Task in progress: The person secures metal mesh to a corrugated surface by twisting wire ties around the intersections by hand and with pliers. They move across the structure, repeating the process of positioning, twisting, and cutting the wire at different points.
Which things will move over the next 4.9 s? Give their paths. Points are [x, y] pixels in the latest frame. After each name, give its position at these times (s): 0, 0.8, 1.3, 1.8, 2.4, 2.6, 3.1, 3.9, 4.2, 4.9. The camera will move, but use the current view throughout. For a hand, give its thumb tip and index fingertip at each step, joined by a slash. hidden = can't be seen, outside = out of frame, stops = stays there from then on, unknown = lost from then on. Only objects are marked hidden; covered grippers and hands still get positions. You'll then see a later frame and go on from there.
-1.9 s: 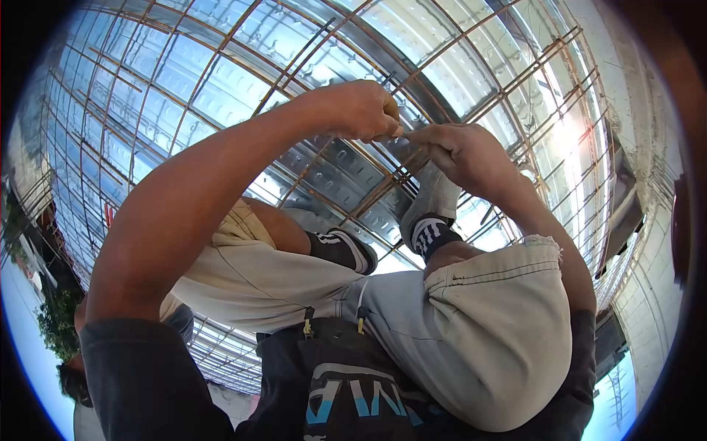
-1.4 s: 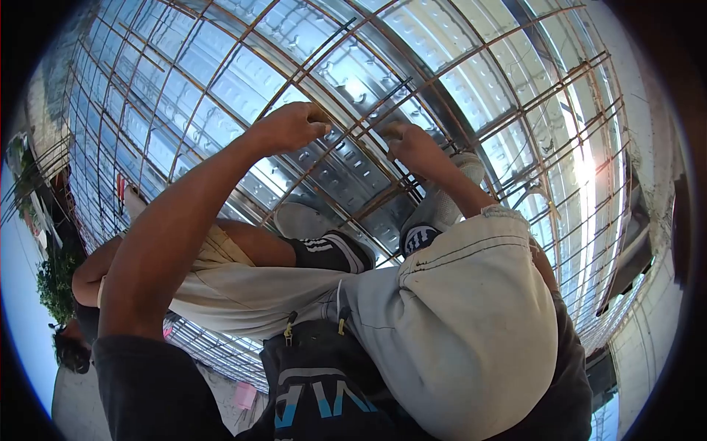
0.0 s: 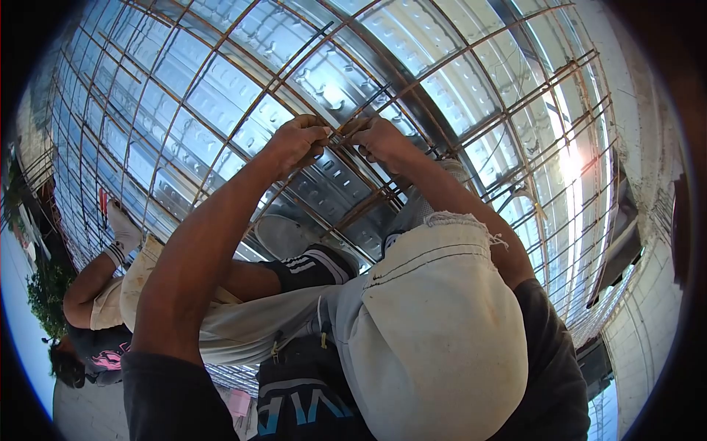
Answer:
thin tie wire: [337, 137] [338, 133] [352, 130] [382, 95] [392, 96] [395, 95] [395, 95] [391, 102] [394, 109] [405, 92]
left hand: [329, 127]/[328, 130] [331, 124]/[328, 126] [343, 131]/[331, 137] [371, 90]/[359, 81] [401, 89]/[391, 82] [401, 87]/[390, 82] [399, 86]/[392, 86] [393, 94]/[392, 94] [395, 102]/[393, 93] [392, 102]/[392, 87]
right hand: [347, 140]/[343, 136] [354, 138]/[350, 135] [369, 123]/[366, 118] [389, 118]/[388, 117] [393, 109]/[387, 112] [394, 108]/[386, 109] [393, 110]/[387, 108] [386, 112]/[381, 107] [392, 126]/[387, 131] [426, 95]/[431, 95]

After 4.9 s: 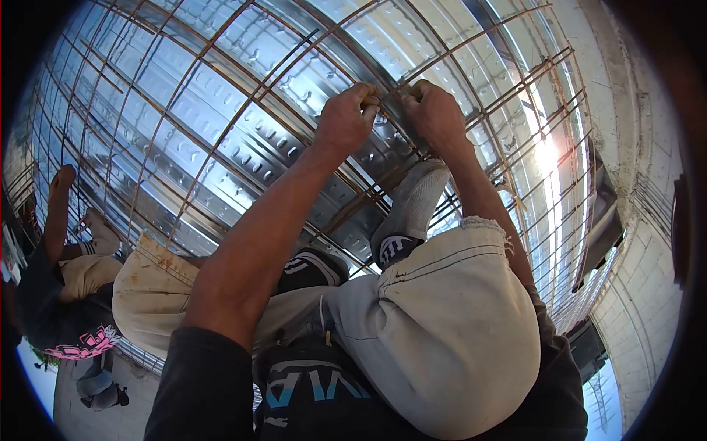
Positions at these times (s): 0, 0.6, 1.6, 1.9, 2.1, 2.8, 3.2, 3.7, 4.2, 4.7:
long-handled metal pliers: [492, 193] [492, 193] [490, 208] [493, 192] [484, 199] [433, 110] [399, 107] [396, 109] [419, 104] [413, 147]
thin tie wire: [389, 97] [381, 107] [373, 105] stops
left hand: [377, 107]/[376, 93] [374, 107]/[373, 95] [362, 113]/[354, 106] [356, 107]/[355, 107] [365, 113]/[355, 104] [364, 113]/[356, 103] [355, 107]/[356, 102] [354, 107]/[355, 103] [358, 109]/[358, 105] [364, 115]/[351, 97]
right hand: [409, 99]/[414, 100] [443, 108]/[434, 117] [483, 210]/[486, 213] [482, 190]/[476, 194] [477, 200]/[475, 211] [462, 152]/[447, 118] [428, 130]/[415, 117] [429, 123]/[428, 113] [454, 105]/[457, 95] [409, 154]/[412, 162]

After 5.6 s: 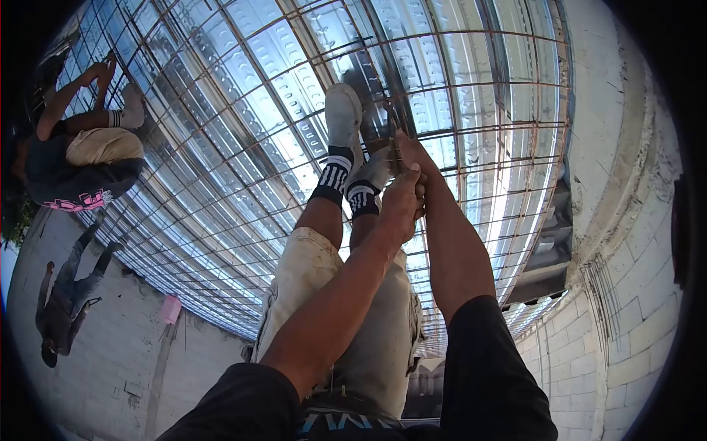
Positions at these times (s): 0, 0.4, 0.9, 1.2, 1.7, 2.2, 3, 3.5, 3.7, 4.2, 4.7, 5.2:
long-handled metal pliers: [394, 130] [386, 107] [388, 101] [395, 93] [392, 110] [391, 112] [397, 121] [393, 117] [395, 110] [403, 107] [424, 107] [418, 105]
left hand: [415, 168]/[422, 180] [398, 120]/[408, 134] [394, 112]/[409, 121] [405, 93]/[419, 103] [411, 120]/[427, 131] [389, 109]/[391, 123] [392, 125]/[397, 127] [387, 118]/[393, 122] [389, 105]/[396, 114] [422, 111]/[420, 115] [414, 93]/[428, 106] [400, 104]/[419, 119]
right hand: [397, 131]/[390, 150] [384, 126]/[387, 141] [390, 128]/[416, 134] [407, 121]/[426, 125] [405, 126]/[405, 143] [390, 125]/[388, 137] [402, 127]/[402, 134] [389, 119]/[392, 127] [391, 114]/[394, 121] [421, 120]/[431, 113] [440, 111]/[442, 105] [440, 99]/[442, 96]

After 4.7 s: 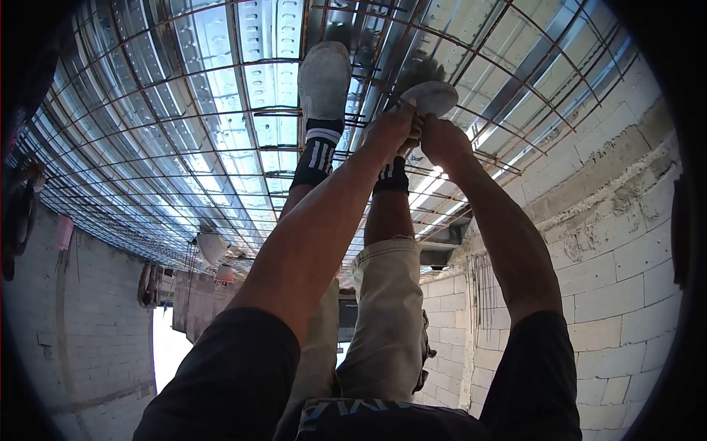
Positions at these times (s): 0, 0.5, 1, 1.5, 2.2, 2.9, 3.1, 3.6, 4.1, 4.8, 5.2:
long-handled metal pliers: [413, 119] [410, 116] [373, 120] [383, 124] [396, 130] [395, 128] [400, 132] [395, 131] [401, 137] [383, 144] [406, 154]
left hand: [414, 102]/[417, 119] [395, 113]/[402, 132] [352, 132]/[368, 154] [403, 129]/[395, 126] [395, 102]/[399, 118] [398, 101]/[403, 119] [397, 106]/[399, 117] [408, 103]/[403, 119] [383, 98]/[387, 105] [363, 103]/[367, 103] [371, 93]/[378, 95]
right hand: [427, 134]/[433, 128] [435, 120]/[438, 117] [391, 125]/[369, 136] [385, 154]/[393, 152] [379, 150]/[382, 158] [387, 137]/[390, 150] [387, 151]/[389, 157] [386, 149]/[393, 150] [405, 142]/[410, 143] [401, 136]/[398, 142] [421, 182]/[409, 185]

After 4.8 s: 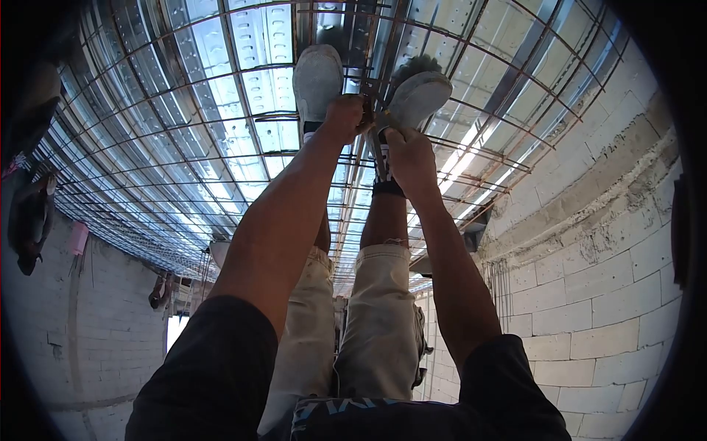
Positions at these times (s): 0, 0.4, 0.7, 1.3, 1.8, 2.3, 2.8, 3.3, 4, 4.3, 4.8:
long-handled metal pliers: [379, 141] [400, 148] [407, 197] [517, 11] outside stops
thin tie wire: hidden hidden hidden [330, 93] [319, 124] [230, 212] [176, 191] [296, 276] [329, 84] [320, 72] [311, 70]
left hand: [361, 104]/[365, 105] [365, 92]/[372, 93] [385, 77]/[394, 83] [320, 103]/[331, 101] [280, 83]/[295, 73] [104, 214]/[111, 186] [103, 185]/[101, 177] [210, 218]/[237, 205] [306, 105]/[309, 100] [300, 96]/[303, 93] [294, 86]/[300, 83]
right hand: [392, 130]/[391, 137] [414, 175]/[403, 179] [441, 221]/[434, 227] [518, 34]/[519, 32] [351, 145]/[339, 154] [470, 248]/[405, 214] [308, 194]/[305, 177] [368, 289]/[363, 260] [365, 69]/[357, 62] [356, 52]/[352, 48] [339, 56]/[331, 51]

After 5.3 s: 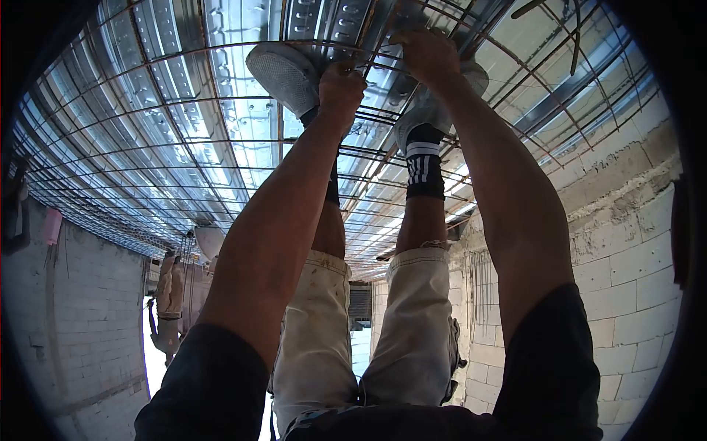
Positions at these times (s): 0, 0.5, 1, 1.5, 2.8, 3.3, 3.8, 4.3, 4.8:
thin tie wire: [374, 57] [376, 57] [373, 62] [373, 60] [398, 62] [382, 65] [360, 81] [363, 75] hidden
left hand: [360, 71]/[355, 63] [357, 74]/[347, 62] [352, 82]/[351, 80] [353, 59]/[352, 62] [399, 43]/[374, 47] [367, 66]/[364, 72] [351, 67]/[352, 73] [352, 83]/[369, 92] [323, 109]/[336, 113]
right hand: [411, 46]/[397, 39] [405, 46]/[394, 40] [404, 40]/[389, 34] [396, 50]/[386, 47] [370, 66]/[370, 74] [403, 62]/[408, 65] [364, 84]/[368, 86] [368, 68]/[352, 77] outside/[521, 4]

